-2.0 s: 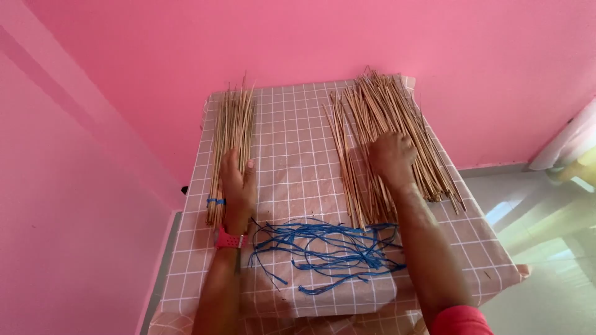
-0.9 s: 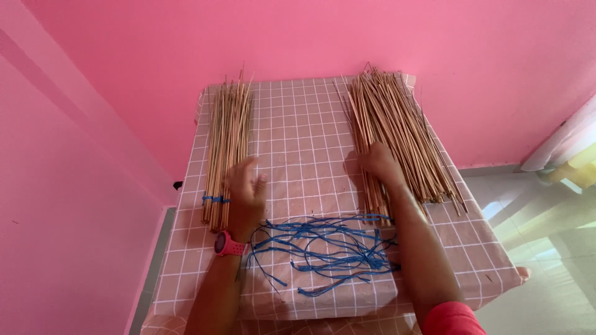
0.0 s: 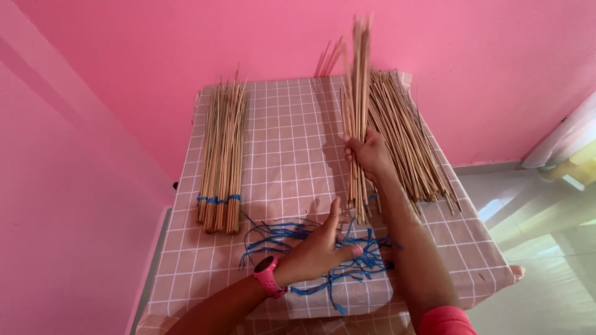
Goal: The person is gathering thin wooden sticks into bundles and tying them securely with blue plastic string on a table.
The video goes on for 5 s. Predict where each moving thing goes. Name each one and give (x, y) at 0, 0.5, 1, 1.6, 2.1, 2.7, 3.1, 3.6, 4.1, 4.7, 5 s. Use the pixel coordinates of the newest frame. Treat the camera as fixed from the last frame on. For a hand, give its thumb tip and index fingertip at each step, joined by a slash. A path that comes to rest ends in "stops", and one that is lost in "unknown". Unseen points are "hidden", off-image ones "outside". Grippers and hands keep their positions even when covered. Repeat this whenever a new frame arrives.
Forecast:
handful of thin wooden sticks: (359, 126) (432, 73) (354, 88) (328, 85) (325, 132) (327, 137) (322, 147) (319, 148) (322, 145) (324, 145) (326, 146)
single thin wooden stick: hidden hidden hidden hidden hidden (311, 151) (288, 148) stops
left hand: (355, 245)/(334, 194) (295, 226)/(306, 213) (308, 276)/(306, 229) (299, 206)/(295, 182) (314, 168)/(310, 173) (319, 182)/(315, 185) (305, 178)/(297, 176) (302, 184)/(294, 179) (312, 178)/(307, 189) (314, 184)/(313, 186) (307, 178)/(310, 180)
right hand: (345, 136)/(350, 135) (392, 107)/(392, 99) (316, 152)/(321, 155) (306, 161)/(313, 162) (318, 152)/(315, 162) (318, 160)/(319, 165) (313, 169)/(312, 174) (312, 171)/(313, 173) (311, 170)/(312, 175) (315, 166)/(314, 172) (316, 164)/(320, 170)

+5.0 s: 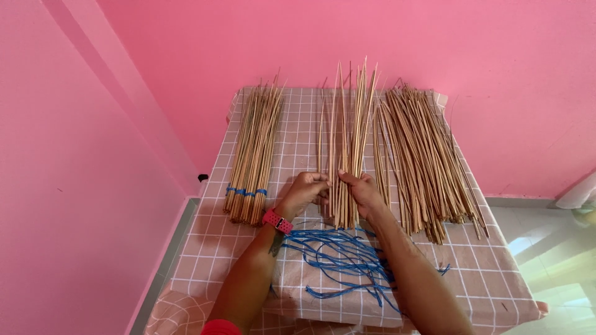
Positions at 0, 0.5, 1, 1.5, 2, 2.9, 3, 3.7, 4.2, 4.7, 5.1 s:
handful of thin wooden sticks: (354, 154) (354, 156) (358, 139) (360, 144) (354, 144) (296, 155) stops
single thin wooden stick: (332, 141) (307, 150) stops
short thin wooden stick: hidden hidden hidden hidden hidden (350, 177) (350, 178) (335, 159) (411, 113) (468, 174) hidden
left hand: (331, 183)/(333, 185) (309, 181)/(310, 183) (322, 173)/(325, 176) (336, 197)/(341, 193) (332, 175)/(336, 169) (306, 156)/(310, 162) (303, 156)/(308, 160) stops
right hand: (341, 170)/(345, 176) (339, 175)/(336, 178) (343, 175)/(344, 173) (345, 165)/(342, 172) (336, 172)/(331, 176) (344, 169)/(346, 174) (347, 172)/(352, 179) (342, 183)/(346, 186) (421, 140)/(420, 131) (478, 184)/(470, 189) (457, 174)/(456, 173)

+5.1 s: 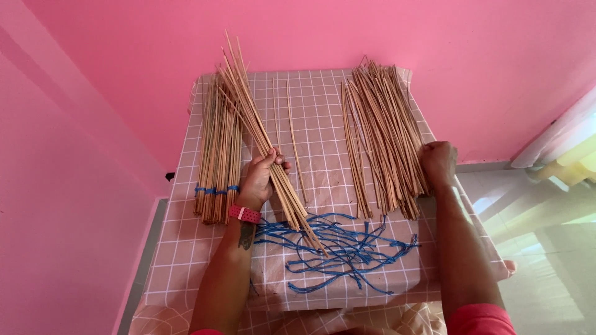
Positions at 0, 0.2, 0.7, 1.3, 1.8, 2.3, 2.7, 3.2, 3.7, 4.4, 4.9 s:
handful of thin wooden sticks: (264, 146) (265, 145) (265, 145) (269, 148) (287, 137) (303, 106) (340, 56) (347, 77) (341, 140) (330, 154) (328, 161)
large pile of loose wooden sticks: (389, 136) (386, 135) (374, 135) (384, 134) stops
bunch of blue plastic strings: (336, 248) (336, 248) (336, 248) (336, 248) (336, 248) (309, 248) (321, 216) (326, 226) stops
single thin wooden stick: hidden hidden hidden hidden hidden hidden hidden hidden hidden (318, 153) (302, 166)
left hand: (272, 148)/(279, 152) (271, 148)/(279, 151) (272, 148)/(279, 151) (276, 147)/(282, 151) (300, 153)/(304, 160) (311, 160)/(312, 155) (321, 181)/(316, 166) (311, 187)/(310, 190) (288, 154)/(294, 155) (324, 181)/(317, 181) (304, 166)/(306, 170)
right hand: (426, 148)/(425, 147) (417, 147)/(415, 147) (401, 145)/(402, 148) (404, 135)/(404, 140) (286, 119)/(286, 120) (292, 77)/(287, 68) (333, 16)/(329, 7) (328, 94)/(326, 92) (328, 129)/(325, 136) (318, 148)/(318, 154) (321, 152)/(317, 157)

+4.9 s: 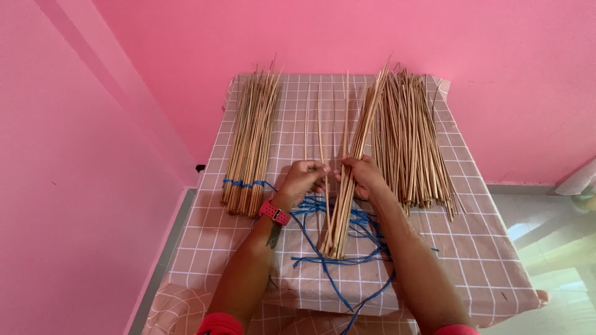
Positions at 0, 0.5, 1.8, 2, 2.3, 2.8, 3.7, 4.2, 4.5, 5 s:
handful of thin wooden sticks: (352, 166) (357, 168) (375, 165) (378, 163) (381, 161) (382, 163) (380, 164) (369, 165) (361, 169) (354, 176)
bunch of blue plastic strings: (354, 223) (354, 223) (354, 223) (354, 223) (342, 241) (344, 238) (339, 237) (331, 235) stops
single thin wooden stick: (325, 167) (309, 153) (308, 154) (308, 154) (308, 154) (308, 154) (308, 154) (308, 154) hidden hidden
left hand: (327, 168)/(329, 172) (311, 155)/(308, 153) (310, 258)/(310, 231) (340, 334)/(335, 313) (349, 328)/(355, 308) (308, 248)/(330, 217) (322, 265)/(312, 219) (303, 194)/(308, 183) (324, 164)/(299, 167) (331, 167)/(328, 177)
right hand: (345, 156)/(341, 160) (347, 159)/(345, 156) (366, 152)/(354, 150) (369, 149)/(358, 146) (374, 148)/(363, 144) (378, 147)/(369, 142) (375, 150)/(366, 148) (362, 150)/(356, 150) (351, 149)/(345, 152) (347, 157)/(343, 166)

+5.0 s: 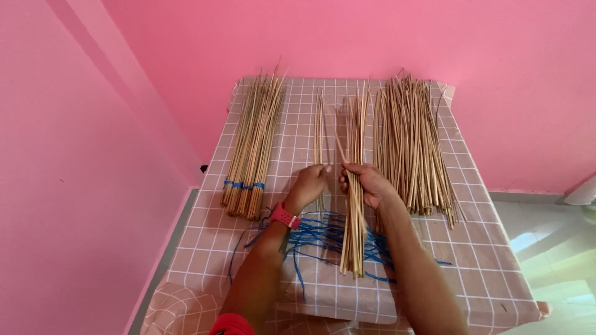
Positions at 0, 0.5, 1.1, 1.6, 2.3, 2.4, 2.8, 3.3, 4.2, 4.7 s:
single thin wooden stick: hidden (334, 166) (311, 146) (313, 143) hidden hidden hidden hidden hidden hidden
single thin wooden stick: hidden hidden hidden hidden (345, 167) (344, 138) (307, 145) (315, 149) hidden hidden
left hand: (332, 170)/(328, 181) (338, 178)/(338, 181) (319, 175)/(312, 179) (327, 164)/(325, 172) (343, 194)/(340, 197) (333, 178)/(335, 181) (314, 165)/(312, 169) (331, 185)/(317, 171) (348, 200)/(344, 200) (339, 182)/(339, 186)
right hand: (348, 161)/(344, 170) (354, 156)/(347, 162) (349, 164)/(343, 165) (352, 164)/(346, 164) (356, 160)/(350, 163) (357, 159)/(352, 161) (357, 160)/(351, 160) (354, 160)/(349, 159) (355, 163)/(351, 166) (352, 163)/(346, 166)

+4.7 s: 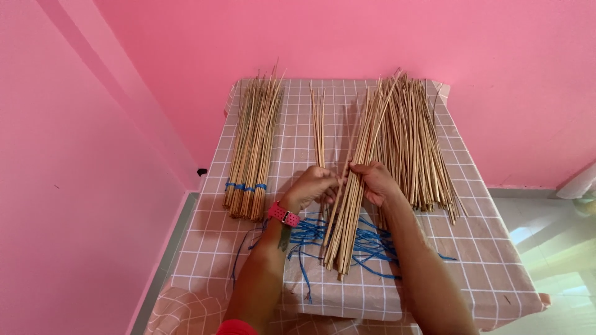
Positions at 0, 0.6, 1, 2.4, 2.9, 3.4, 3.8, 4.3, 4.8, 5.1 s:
single thin wooden stick: (344, 175) (318, 155) (318, 153) hidden hidden hidden hidden hidden hidden hidden
single thin wooden stick: hidden hidden hidden (348, 172) (313, 149) (311, 151) hidden hidden hidden hidden
single thin wooden stick: hidden hidden hidden hidden hidden hidden hidden (352, 172) (321, 143) (307, 146)
left hand: (340, 182)/(340, 185) (317, 166)/(318, 168) (321, 162)/(320, 164) (344, 194)/(343, 186) (319, 163)/(314, 154) (318, 166)/(314, 158) (332, 166)/(330, 165) (352, 196)/(348, 194) (327, 165)/(327, 161) (313, 163)/(311, 159)

